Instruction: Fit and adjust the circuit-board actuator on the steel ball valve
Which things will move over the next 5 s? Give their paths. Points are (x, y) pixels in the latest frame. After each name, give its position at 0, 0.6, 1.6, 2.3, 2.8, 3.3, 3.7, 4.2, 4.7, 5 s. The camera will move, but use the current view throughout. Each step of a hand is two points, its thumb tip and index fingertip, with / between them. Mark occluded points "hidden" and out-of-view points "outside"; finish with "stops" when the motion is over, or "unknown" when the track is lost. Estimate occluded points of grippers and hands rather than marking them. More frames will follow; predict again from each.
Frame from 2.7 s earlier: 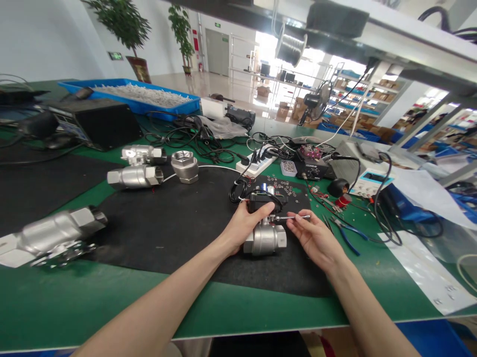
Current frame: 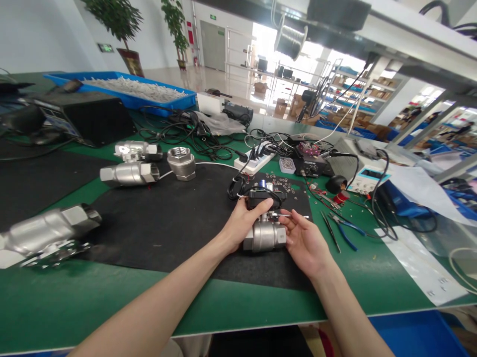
small steel wrench: (289, 215) (295, 217) (296, 216) (298, 215) (300, 216) (316, 218) (295, 213) (285, 205) (282, 203) (278, 203)
left hand: (270, 200)/(268, 195) (281, 213)/(276, 204) (281, 214)/(270, 200) (276, 210)/(268, 200) (271, 208)/(266, 197) (263, 211)/(261, 198) (262, 210)/(270, 201) (258, 194)/(271, 195) (261, 196)/(266, 194) (261, 197)/(266, 196)
right hand: (292, 210)/(283, 212) (284, 211)/(286, 214) (285, 211)/(290, 215) (287, 212)/(295, 221) (297, 208)/(301, 211) (308, 212)/(313, 213) (292, 209)/(290, 211) (277, 203)/(278, 206) (272, 202)/(272, 206) (268, 202)/(267, 207)

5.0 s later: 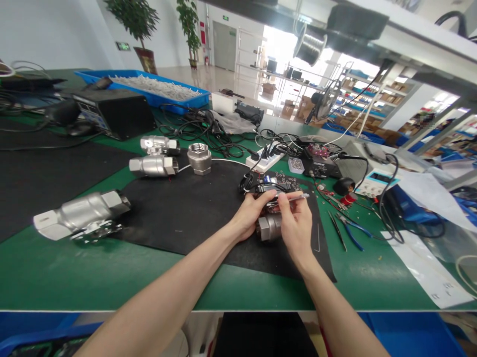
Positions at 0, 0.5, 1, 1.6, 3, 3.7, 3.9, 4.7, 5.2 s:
small steel wrench: (292, 197) (290, 202) (286, 204) (275, 199) (265, 212) (290, 203) (287, 203) hidden hidden
right hand: (283, 196)/(281, 201) (278, 202)/(277, 204) (273, 206)/(273, 207) (266, 205)/(266, 207) (223, 234)/(228, 234) (313, 182)/(310, 191) (310, 183)/(309, 191) (212, 233)/(215, 237) (307, 238)/(306, 241)

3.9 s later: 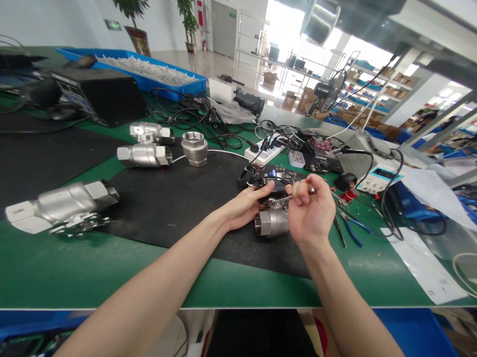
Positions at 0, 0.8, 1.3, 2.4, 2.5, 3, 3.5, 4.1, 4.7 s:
small steel wrench: (288, 198) hidden hidden (323, 231) stops
left hand: (275, 182)/(284, 187) (279, 194)/(279, 192) (280, 204)/(281, 189) (278, 205)/(279, 192) stops
right hand: (314, 177)/(313, 186) (206, 230)/(210, 234) (308, 234)/(306, 238) (279, 231)/(285, 208) (279, 231)/(286, 207) (281, 229)/(286, 207) (288, 224)/(291, 207) (287, 223)/(289, 212) (287, 224)/(289, 213)

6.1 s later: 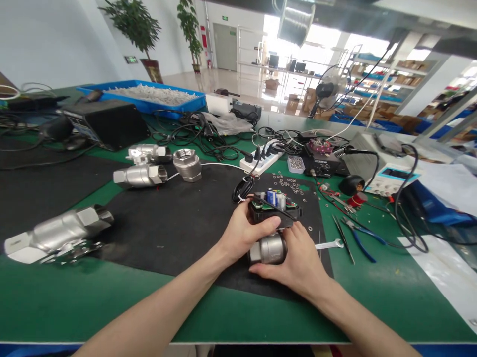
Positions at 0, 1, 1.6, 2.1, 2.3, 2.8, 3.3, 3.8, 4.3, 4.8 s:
black circuit-board actuator with cable: (274, 208) (255, 190) (258, 192) (252, 188) (254, 190) (258, 194) (264, 197) (272, 202) (280, 197) (272, 197)
steel ball valve: (268, 248) (270, 248) (274, 231) (276, 232) (272, 239) (273, 237) (274, 237) (278, 238) (291, 239) (274, 240)
left hand: (278, 218)/(274, 201) (255, 195)/(261, 184) (263, 198)/(260, 181) (254, 191)/(256, 179) (261, 197)/(260, 186) (268, 205)/(261, 186) (272, 208)/(266, 190) (282, 214)/(276, 196) (273, 223)/(272, 192) (264, 199)/(275, 202)
right hand: (253, 267)/(274, 233) (262, 277)/(270, 232) (269, 246)/(283, 221) (272, 245)/(280, 226) (267, 249)/(274, 231) (267, 249)/(276, 231) (267, 249)/(276, 230) (270, 245)/(280, 227) (275, 250)/(294, 223) (270, 248)/(282, 230)

